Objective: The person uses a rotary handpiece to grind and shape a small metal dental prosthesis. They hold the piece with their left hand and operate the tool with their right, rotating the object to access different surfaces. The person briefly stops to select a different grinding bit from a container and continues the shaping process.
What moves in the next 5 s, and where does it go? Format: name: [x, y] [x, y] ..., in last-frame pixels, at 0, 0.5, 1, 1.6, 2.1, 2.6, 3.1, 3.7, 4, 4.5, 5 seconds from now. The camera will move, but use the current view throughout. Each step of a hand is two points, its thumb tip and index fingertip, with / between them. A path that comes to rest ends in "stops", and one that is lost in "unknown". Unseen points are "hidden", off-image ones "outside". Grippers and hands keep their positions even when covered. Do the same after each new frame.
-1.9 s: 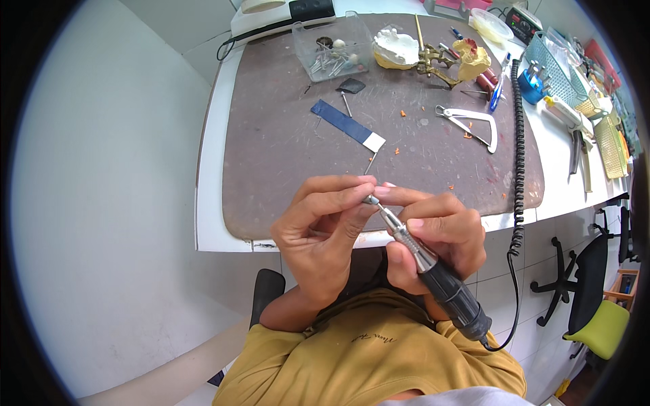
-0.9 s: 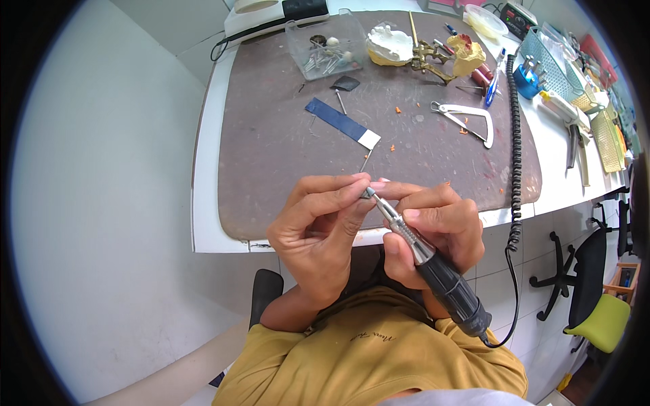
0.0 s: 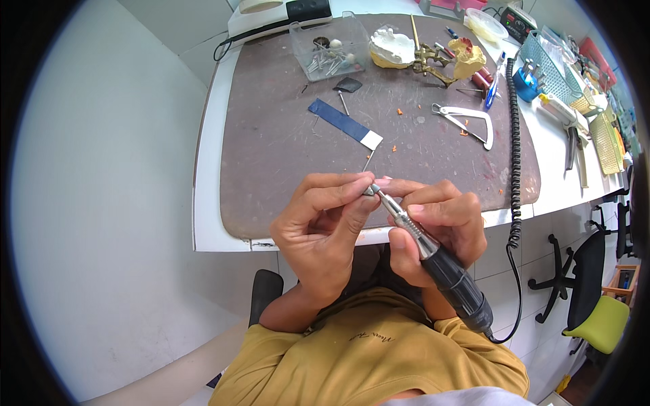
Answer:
gray-tipped grinding bit: [378, 192] [374, 194] [374, 199] [379, 196] [379, 197] [381, 197] [379, 201] [376, 205] [379, 198] [380, 195] [374, 197]
left hand: [370, 201]/[364, 183] [367, 201]/[360, 186] [368, 204]/[362, 191] [368, 205]/[363, 195] [369, 206]/[362, 196] [370, 206]/[363, 198] [370, 206]/[362, 199] [370, 206]/[362, 199] [370, 205]/[363, 197] [369, 204]/[359, 193] [368, 205]/[358, 195]

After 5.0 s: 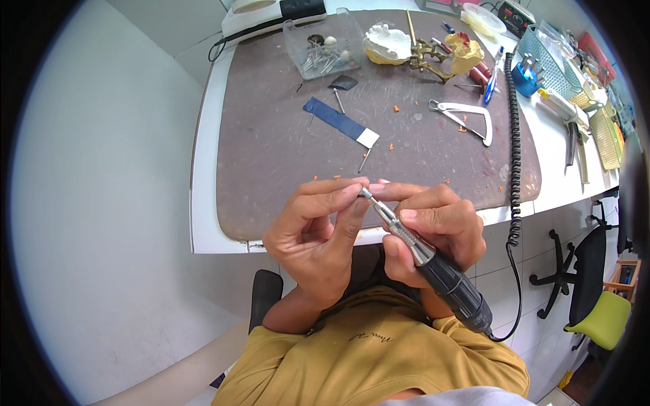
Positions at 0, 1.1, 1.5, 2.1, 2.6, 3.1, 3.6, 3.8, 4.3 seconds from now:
gray-tipped grinding bit: [370, 197] [369, 196] [369, 196] [369, 196] [368, 199] [381, 184] [376, 194] [376, 196] [367, 196]
right hand: [378, 238]/[407, 211] [370, 234]/[404, 212] [369, 235]/[403, 213] [368, 234]/[402, 212] [370, 234]/[402, 214] [380, 223]/[414, 200] [375, 232]/[409, 213] [381, 234]/[411, 208] [361, 235]/[395, 214]

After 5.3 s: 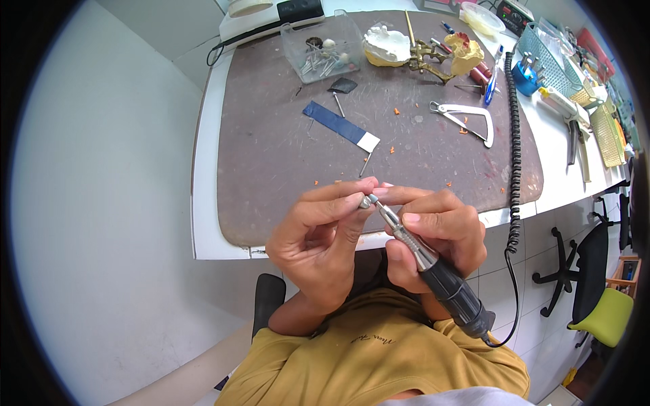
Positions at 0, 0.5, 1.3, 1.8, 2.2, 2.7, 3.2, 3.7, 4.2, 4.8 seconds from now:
metal dental bridge: [366, 202] [367, 206] [365, 204] [355, 192] [357, 191] [356, 192] [359, 201] stops
left hand: [366, 211]/[356, 202] [370, 216]/[358, 199] [364, 211]/[354, 193] [348, 201]/[342, 173] [352, 201]/[341, 179] [352, 204]/[337, 183] [362, 212]/[341, 199] stops
right hand: [381, 243]/[410, 213] [381, 252]/[410, 220] [386, 245]/[412, 215] [369, 237]/[405, 221] [375, 235]/[409, 217] [377, 229]/[408, 212] [365, 240]/[398, 217] [375, 241]/[398, 214] [366, 239]/[397, 217] [366, 239]/[397, 217]

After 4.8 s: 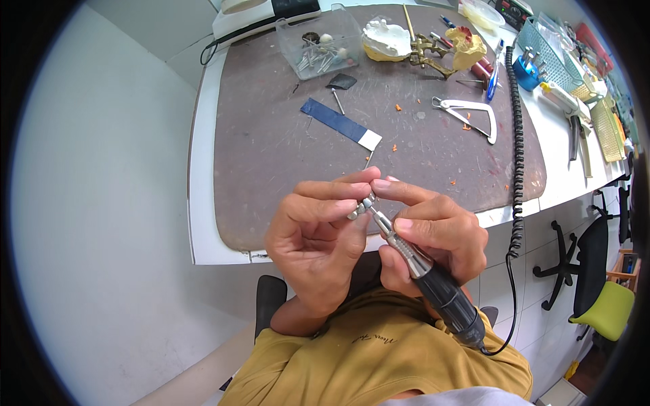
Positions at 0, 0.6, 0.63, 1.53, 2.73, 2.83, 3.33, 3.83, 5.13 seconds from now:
black and silver rotary handpiece: [432, 282] [436, 281] [435, 281] [428, 282] [436, 276] [449, 270] [451, 249] [455, 254] [534, 224]
metal dental bridge: [361, 207] [348, 201] [348, 201] [355, 206] [358, 205] [350, 202] [361, 198] [373, 200] [320, 144]
gray-tipped grinding bit: [370, 206] [377, 200] [376, 200] [368, 206] [380, 196] [397, 182] [403, 152] [410, 154] [462, 289]
left hand: [364, 217]/[345, 206] [344, 212]/[324, 195] [344, 213]/[325, 195] [356, 215]/[330, 205] [354, 216]/[330, 205] [349, 213]/[325, 198] [342, 208]/[334, 186] [359, 212]/[344, 191] [320, 158]/[307, 144]
right hand: [369, 244]/[401, 221] [374, 236]/[406, 218] [373, 237]/[405, 219] [366, 244]/[396, 222] [378, 236]/[410, 212] [388, 229]/[421, 202] [379, 210]/[405, 179] [385, 207]/[414, 184] [511, 231]/[484, 231]

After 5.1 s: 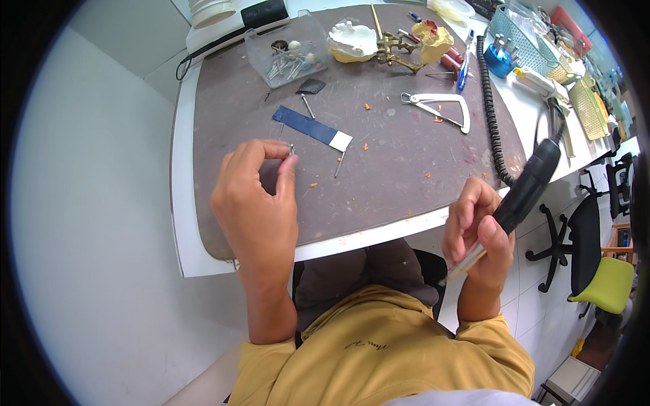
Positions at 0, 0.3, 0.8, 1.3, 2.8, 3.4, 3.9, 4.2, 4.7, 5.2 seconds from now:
black and silver rotary handpiece: [513, 208] [471, 222] [503, 298] [490, 252] [447, 197] [452, 198] [437, 176] [457, 199] stops
gray-tipped grinding bit: [445, 280] [493, 312] [555, 352] [507, 207] [347, 93] stops
left hand: [293, 164]/[279, 152] [401, 213]/[405, 173] [469, 278]/[492, 252] [484, 289]/[484, 267] [470, 234]/[465, 186] [470, 238]/[465, 184] [457, 225]/[451, 156] [473, 242]/[466, 187] [471, 234]/[466, 186] [471, 236]/[466, 189]
right hand: [488, 217]/[462, 221] [465, 256]/[456, 207] [567, 310]/[517, 294] [508, 269]/[482, 235] [324, 25]/[324, 15] [311, 47]/[303, 50] [304, 45]/[294, 49] [295, 27]/[284, 25] [308, 17]/[315, 19] [287, 14]/[298, 13]

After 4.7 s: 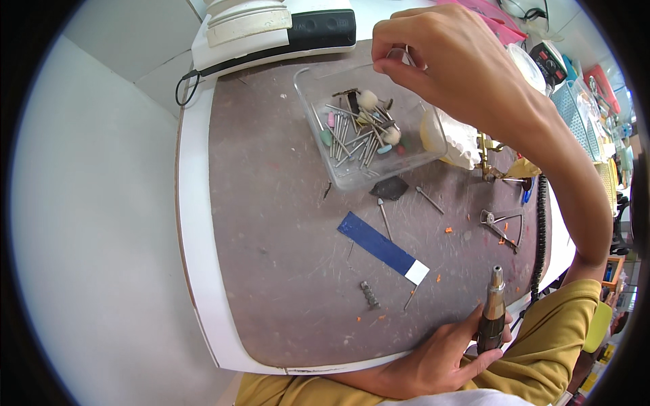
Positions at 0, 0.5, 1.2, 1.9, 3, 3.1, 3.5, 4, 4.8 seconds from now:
black and silver rotary handpiece: [493, 315] [492, 316] [490, 316] [486, 315] [477, 319] [478, 320] [475, 318] [475, 314] [483, 314]
clear plastic container of bits: [368, 124] [361, 125] [353, 81] [365, 61] [369, 60] [369, 60] [369, 60] [369, 60] [374, 85]
right hand: [396, 63]/[403, 67] [381, 59]/[394, 61] [383, 10]/[381, 17] [394, 13]/[391, 4] [408, 53]/[397, 53] [397, 52]/[390, 53] [400, 54]/[373, 51] [416, 21]/[409, 17] [423, 84]/[379, 38]

